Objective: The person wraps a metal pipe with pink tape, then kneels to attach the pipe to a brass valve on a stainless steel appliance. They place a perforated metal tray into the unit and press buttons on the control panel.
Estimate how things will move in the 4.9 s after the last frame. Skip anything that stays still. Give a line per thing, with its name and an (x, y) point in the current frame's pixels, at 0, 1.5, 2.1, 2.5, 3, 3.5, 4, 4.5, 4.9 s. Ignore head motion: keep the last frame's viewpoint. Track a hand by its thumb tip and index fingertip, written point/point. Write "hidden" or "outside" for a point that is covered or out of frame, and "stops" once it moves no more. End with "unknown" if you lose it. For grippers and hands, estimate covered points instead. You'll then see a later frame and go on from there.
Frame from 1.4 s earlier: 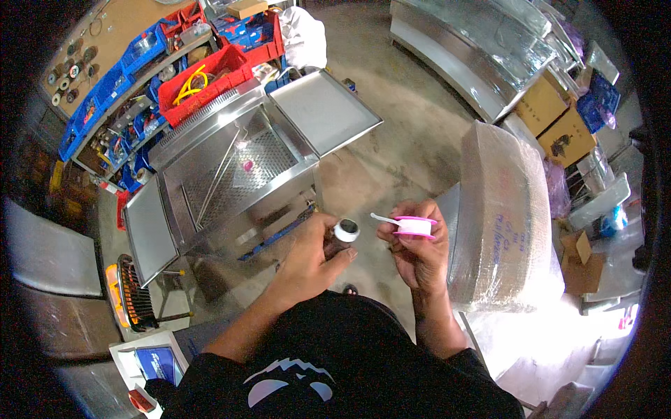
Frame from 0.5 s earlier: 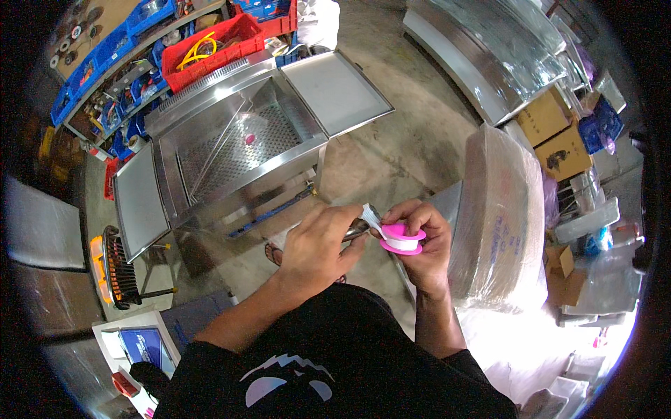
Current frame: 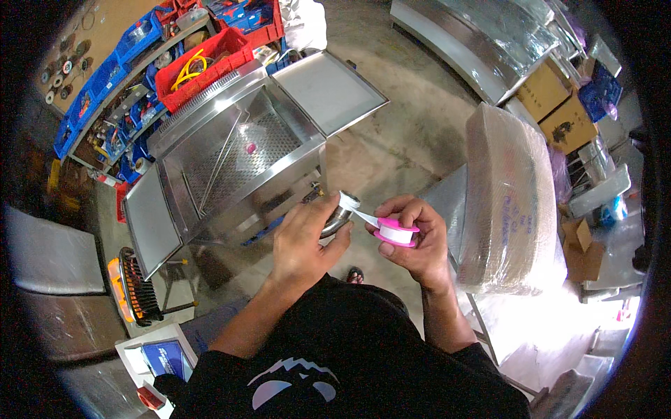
curved metal pipe elbow: (339, 216) (357, 217) (369, 242) (378, 240) (382, 243) (372, 212) (378, 174) (393, 144) (388, 132)
pink spool of thread tape: (396, 233) (391, 243) (419, 246) (430, 245) (433, 239) (414, 210) (400, 192) (421, 164) (406, 154)
left hand: (344, 228)/(336, 195) (360, 212)/(363, 211) (367, 218)/(378, 215) (378, 216)/(383, 208) (374, 206)/(395, 206) (374, 178)/(385, 193) (370, 197)/(396, 160) (390, 161)/(406, 130) (387, 146)/(393, 117)
right hand: (378, 246)/(403, 230) (377, 255)/(396, 243) (406, 259)/(426, 252) (406, 257)/(430, 246) (417, 244)/(428, 225) (397, 212)/(400, 194) (390, 181)/(400, 172) (408, 160)/(427, 148) (392, 154)/(411, 138)

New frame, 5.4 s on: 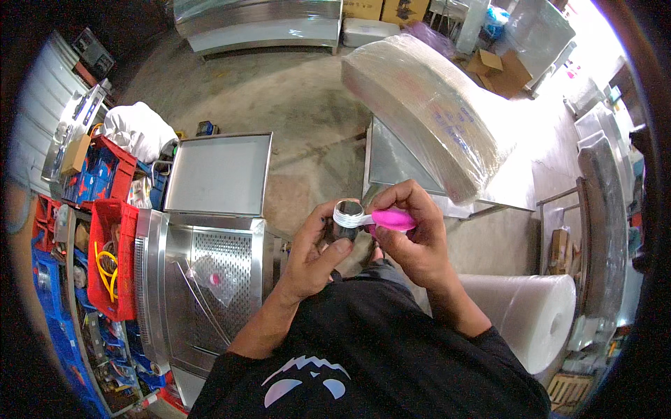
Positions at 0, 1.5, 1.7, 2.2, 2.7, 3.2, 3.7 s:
curved metal pipe elbow: (346, 224) (342, 233) (343, 233) (357, 232) (351, 228) (355, 221) (356, 216)
pink spool of thread tape: (392, 221) (375, 222) (382, 220) (394, 218) stops
left hand: (348, 242)/(349, 203) (336, 212)/(348, 203) (333, 208)/(358, 203) (355, 220)/(360, 206) (341, 216)/(353, 202) (346, 218)/(357, 200) (348, 210)/(361, 198)
right hand: (379, 228)/(380, 208) (362, 236)/(376, 205) (379, 226)/(382, 203) (378, 226)/(397, 208) (387, 232)/(394, 203) (383, 233)/(388, 211) (373, 235)/(393, 224)

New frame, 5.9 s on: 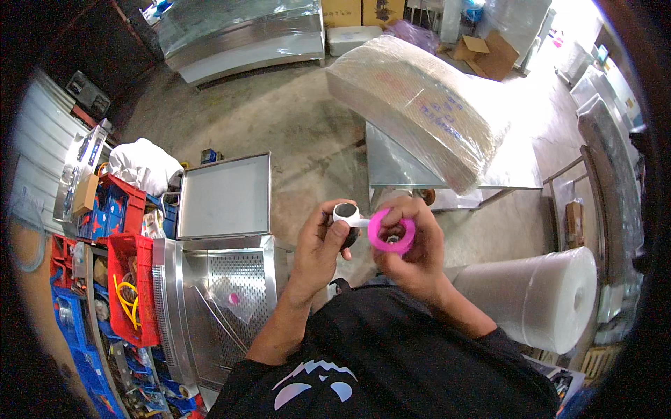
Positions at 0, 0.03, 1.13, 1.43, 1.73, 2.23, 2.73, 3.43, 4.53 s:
curved metal pipe elbow: (348, 222) (347, 222) (344, 203) (336, 206) (341, 212) (342, 219) (337, 219) (341, 229) (345, 228)
pink spool of thread tape: (391, 231) (389, 235) (366, 269) (395, 238) (399, 216) (379, 212) (369, 214) (371, 214) (379, 213)
left hand: (343, 222)/(350, 204) (341, 220)/(349, 202) (347, 214)/(328, 185) (339, 215)/(326, 188) (336, 217)/(334, 197) (340, 218)/(336, 204) (326, 207)/(334, 200) (327, 209)/(339, 204) (330, 216)/(349, 203)
right hand: (374, 245)/(384, 220) (375, 248)/(384, 223) (353, 292)/(360, 266) (378, 258)/(390, 235) (384, 232)/(398, 211) (367, 224)/(376, 204) (353, 223)/(361, 207) (353, 228)/(368, 212) (366, 224)/(375, 207)

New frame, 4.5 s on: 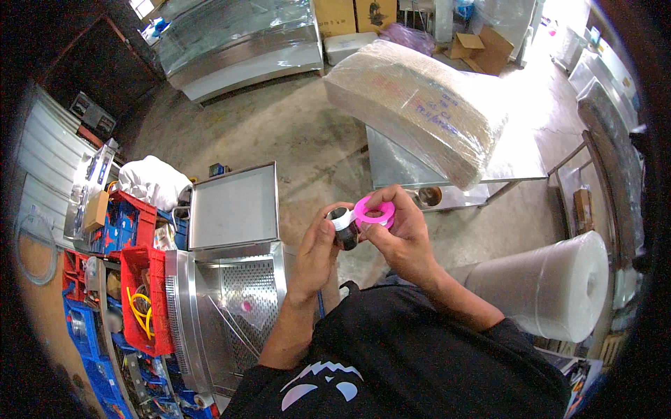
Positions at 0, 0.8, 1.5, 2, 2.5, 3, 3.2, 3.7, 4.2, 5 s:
curved metal pipe elbow: (344, 229) (334, 225) (340, 225) (337, 219) (338, 228) (351, 236) (343, 233) (351, 234) (355, 242) (358, 226)
pink spool of thread tape: (374, 213) (375, 218) (368, 212) (376, 226) (376, 221) (385, 218) (392, 226) (387, 218) (398, 212) (391, 211)
left hand: (329, 218)/(347, 206) (330, 234)/(330, 210) (326, 221)/(334, 205) (320, 214)/(333, 199) (321, 222)/(332, 202) (350, 240)/(345, 208) (353, 237)/(333, 206) (348, 235)/(347, 208) (344, 237)/(362, 215) (346, 227)/(360, 205)
right hand: (363, 224)/(370, 208) (365, 232)/(376, 212) (365, 224)/(373, 202) (353, 247)/(378, 229) (357, 235)/(373, 216) (369, 234)/(376, 216) (372, 241)/(392, 227) (368, 238)/(379, 218) (379, 220)/(389, 204) (372, 220)/(390, 206)

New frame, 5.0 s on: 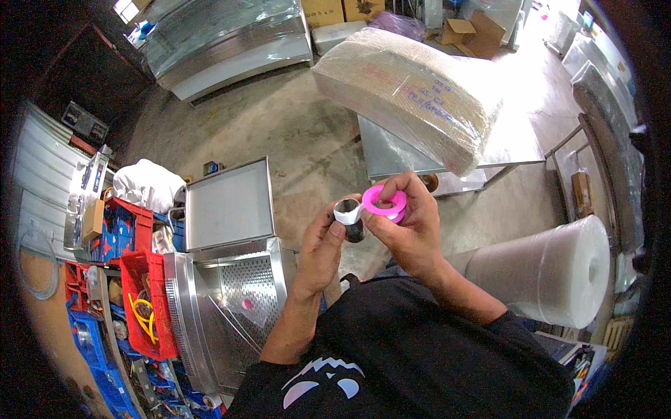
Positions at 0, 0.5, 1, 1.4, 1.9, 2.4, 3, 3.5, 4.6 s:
curved metal pipe elbow: (350, 221) (328, 215) (329, 220) (334, 221) (340, 226) (349, 233) (351, 226) (350, 218) (346, 227)
pink spool of thread tape: (384, 204) (373, 215) (366, 209) (364, 201) (383, 210) (387, 204) (391, 204) (398, 207) (385, 211)
left hand: (338, 223)/(352, 199) (325, 222)/(328, 198) (303, 222)/(325, 195) (314, 222)/(334, 194) (329, 218)/(337, 198) (322, 216)/(351, 198) (344, 218)/(352, 205) (337, 223)/(349, 197) (355, 237)/(348, 211)
right hand: (365, 214)/(383, 199) (349, 232)/(365, 201) (356, 227)/(364, 197) (361, 218)/(362, 196) (363, 231)/(386, 210) (375, 217)/(389, 198) (398, 204)/(392, 195) (381, 225)/(396, 199) (373, 224)/(384, 203)

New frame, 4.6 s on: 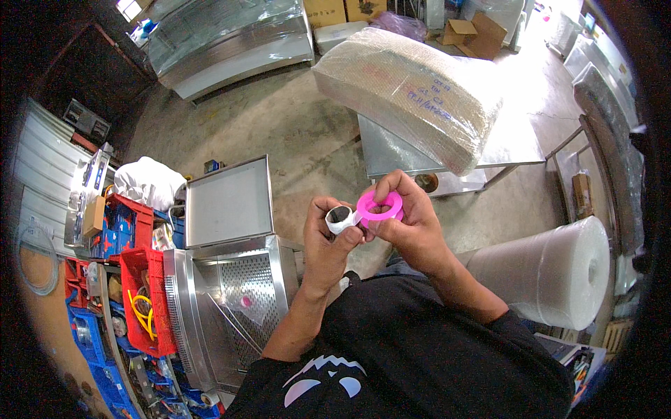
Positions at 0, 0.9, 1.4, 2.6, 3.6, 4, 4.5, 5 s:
curved metal pipe elbow: (342, 223) (337, 220) (330, 202) (362, 365) outside outside (458, 417) outside
pink spool of thread tape: (380, 206) (374, 205) (350, 177) (358, 337) (352, 364) outside outside (408, 411)
left hand: (350, 232)/(345, 208) (336, 222)/(334, 200) (318, 198)/(316, 180) (371, 346)/(344, 367) outside outside outside outside
right hand: (368, 220)/(379, 198) (361, 220)/(375, 201) (353, 198)/(353, 172) (376, 353)/(357, 330) (355, 363)/(349, 359) outside outside (402, 417)/(406, 408)

